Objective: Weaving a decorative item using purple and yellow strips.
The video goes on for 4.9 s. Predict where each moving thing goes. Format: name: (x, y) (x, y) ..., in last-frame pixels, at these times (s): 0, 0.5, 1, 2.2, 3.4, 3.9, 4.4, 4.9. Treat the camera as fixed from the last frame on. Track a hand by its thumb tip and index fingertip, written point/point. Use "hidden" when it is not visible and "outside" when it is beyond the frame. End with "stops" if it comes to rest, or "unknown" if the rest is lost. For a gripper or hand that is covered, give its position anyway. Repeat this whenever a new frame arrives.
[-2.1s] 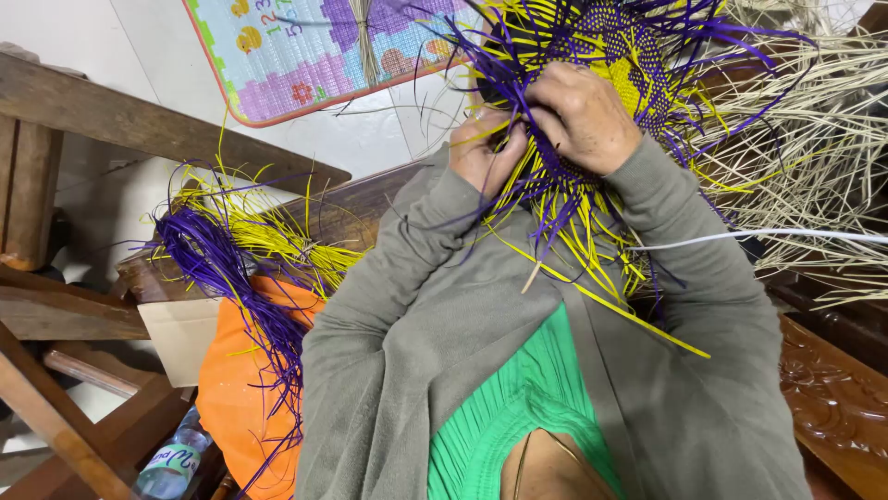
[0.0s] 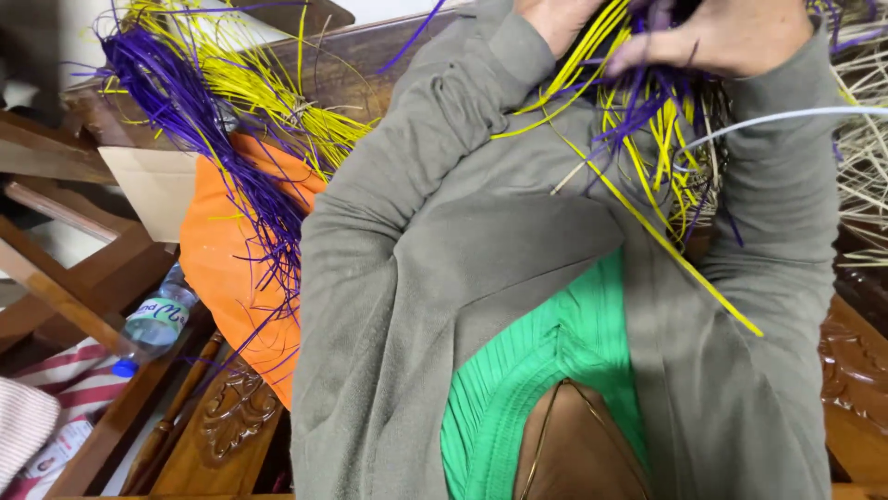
purple and yellow woven piece with star pattern: (666, 35) outside outside (729, 15) outside outside stops
right hand: (633, 43)/(662, 23) outside (623, 43)/(625, 30) (680, 51)/(750, 5) outside outside outside (696, 71)/(674, 79)

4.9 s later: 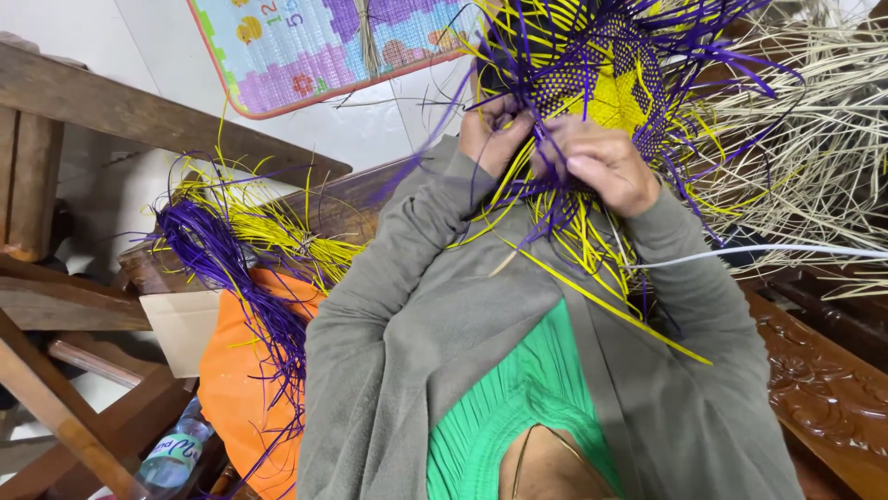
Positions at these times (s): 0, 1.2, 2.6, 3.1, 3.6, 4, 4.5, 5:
purple and yellow woven piece with star pattern: (604, 97) (617, 114) (617, 110) (614, 115) (614, 119) (607, 121) stops
left hand: (533, 119)/(535, 116) (532, 139)/(530, 122) (532, 147)/(533, 135) (541, 148)/(544, 130) (546, 148)/(548, 122) (542, 148)/(544, 125) (536, 147)/(536, 132) (540, 148)/(539, 131)
right hand: (569, 168)/(561, 174) (575, 173)/(595, 160) (569, 155)/(572, 139) (596, 168)/(606, 155) (621, 148)/(643, 120) (610, 150)/(621, 128) (608, 150)/(630, 127) (609, 152)/(623, 121)

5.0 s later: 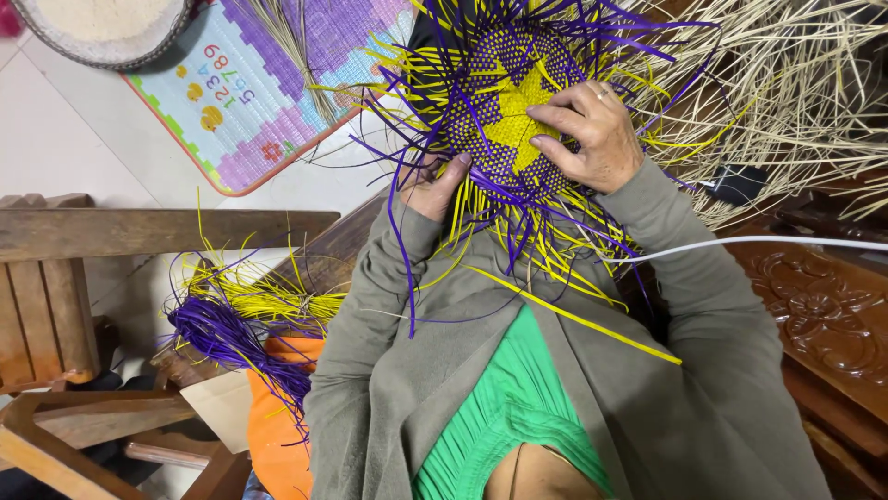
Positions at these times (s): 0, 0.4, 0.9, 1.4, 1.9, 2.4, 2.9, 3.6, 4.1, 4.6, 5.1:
purple and yellow woven piece with star pattern: (520, 114) (520, 114) (523, 109) (523, 104) (529, 99) (530, 98) (525, 94) stops
left hand: (466, 160)/(465, 142) (467, 160)/(467, 136) (467, 159)/(468, 141) (472, 153)/(466, 142) (479, 149)/(480, 136) (480, 147)/(482, 133) (481, 148)/(489, 142) (485, 147)/(493, 140) stops
right hand: (535, 143)/(535, 112) (532, 137)/(531, 114) (526, 136)/(520, 113) (528, 131)/(510, 111) (524, 124)/(512, 106) (517, 126)/(510, 109) (516, 128)/(499, 110) (509, 129)/(487, 109) (505, 131)/(477, 115) stops

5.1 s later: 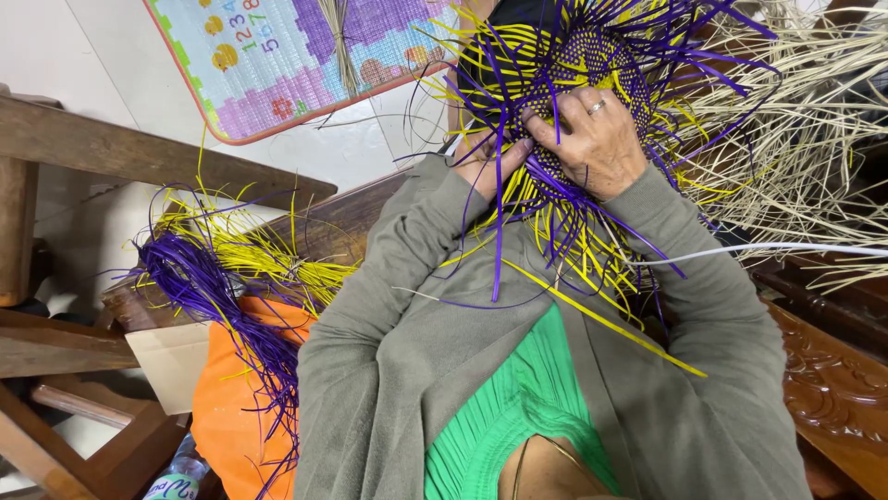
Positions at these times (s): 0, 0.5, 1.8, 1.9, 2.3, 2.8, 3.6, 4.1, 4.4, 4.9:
left hand: (528, 147)/(535, 136) (527, 145)/(531, 139) (514, 133)/(512, 125) (515, 134)/(508, 123) (512, 141)/(510, 126) (512, 140)/(508, 135) (500, 147)/(503, 143) (490, 146)/(494, 133) (499, 143)/(506, 137) (500, 139)/(501, 148)
right hand: (547, 133)/(528, 114) (547, 134)/(527, 113) (534, 138)/(542, 125) (533, 139)/(538, 124) (522, 139)/(523, 123) (525, 160)/(523, 152) (497, 196)/(483, 184) (530, 146)/(523, 125) stops

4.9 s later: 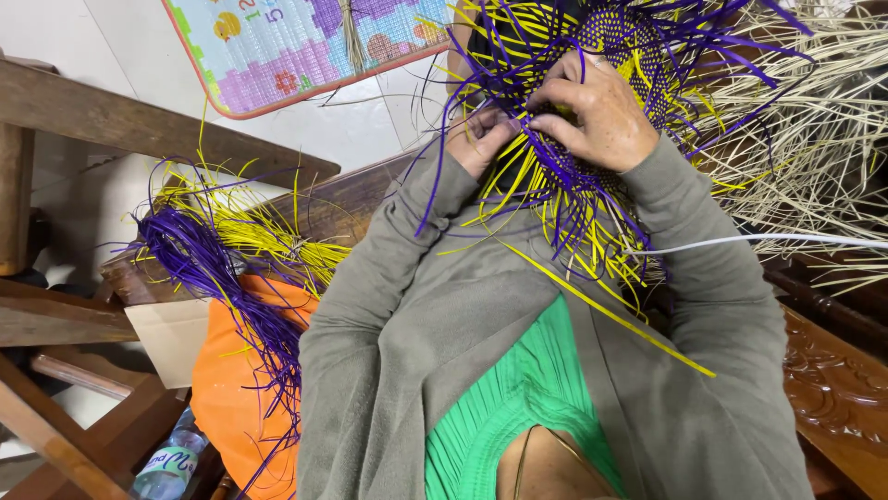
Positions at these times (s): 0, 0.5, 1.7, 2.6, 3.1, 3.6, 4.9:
left hand: (514, 126)/(514, 135) (515, 127)/(516, 131) (517, 127)/(515, 131) (513, 124)/(513, 118) (519, 121)/(518, 126) (514, 121)/(506, 103) (502, 122)/(509, 114)
right hand: (538, 132)/(539, 105) (534, 147)/(537, 103) (519, 115)/(514, 106) (522, 115)/(526, 98) (523, 110)/(518, 97) (526, 114)/(526, 99) (497, 194)/(487, 181)

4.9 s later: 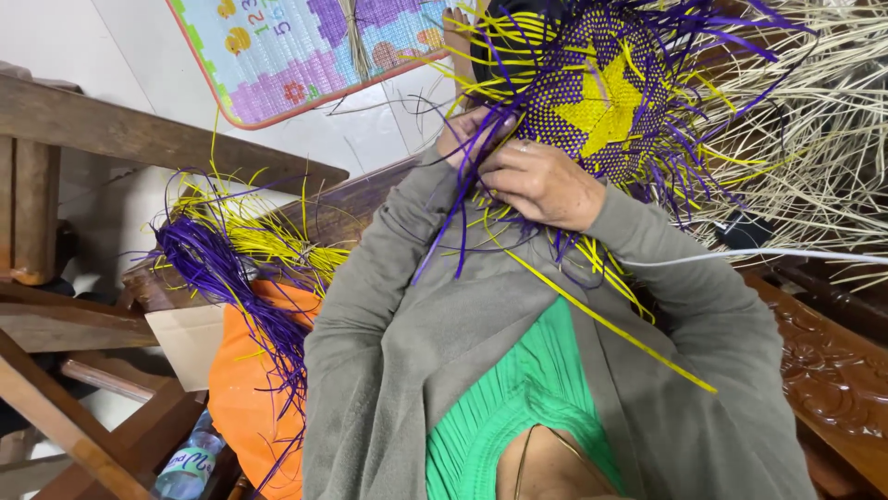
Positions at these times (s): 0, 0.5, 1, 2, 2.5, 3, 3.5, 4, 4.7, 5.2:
left hand: (502, 125)/(509, 117) (525, 126)/(516, 118) (502, 128)/(503, 113) (512, 124)/(516, 115) (506, 129)/(517, 128) (518, 118)/(521, 110) (517, 116)/(523, 116) (507, 118)/(512, 119) (509, 128)/(512, 130) (508, 130)/(512, 130)
right hand: (497, 197)/(486, 184) (501, 195)/(481, 183) (542, 128)/(539, 104) (516, 118)/(522, 104) (539, 137)/(531, 125) (523, 109)/(533, 93) (542, 138)/(542, 122) (520, 141)/(537, 119) (521, 128)/(523, 105) (518, 122)/(521, 106)

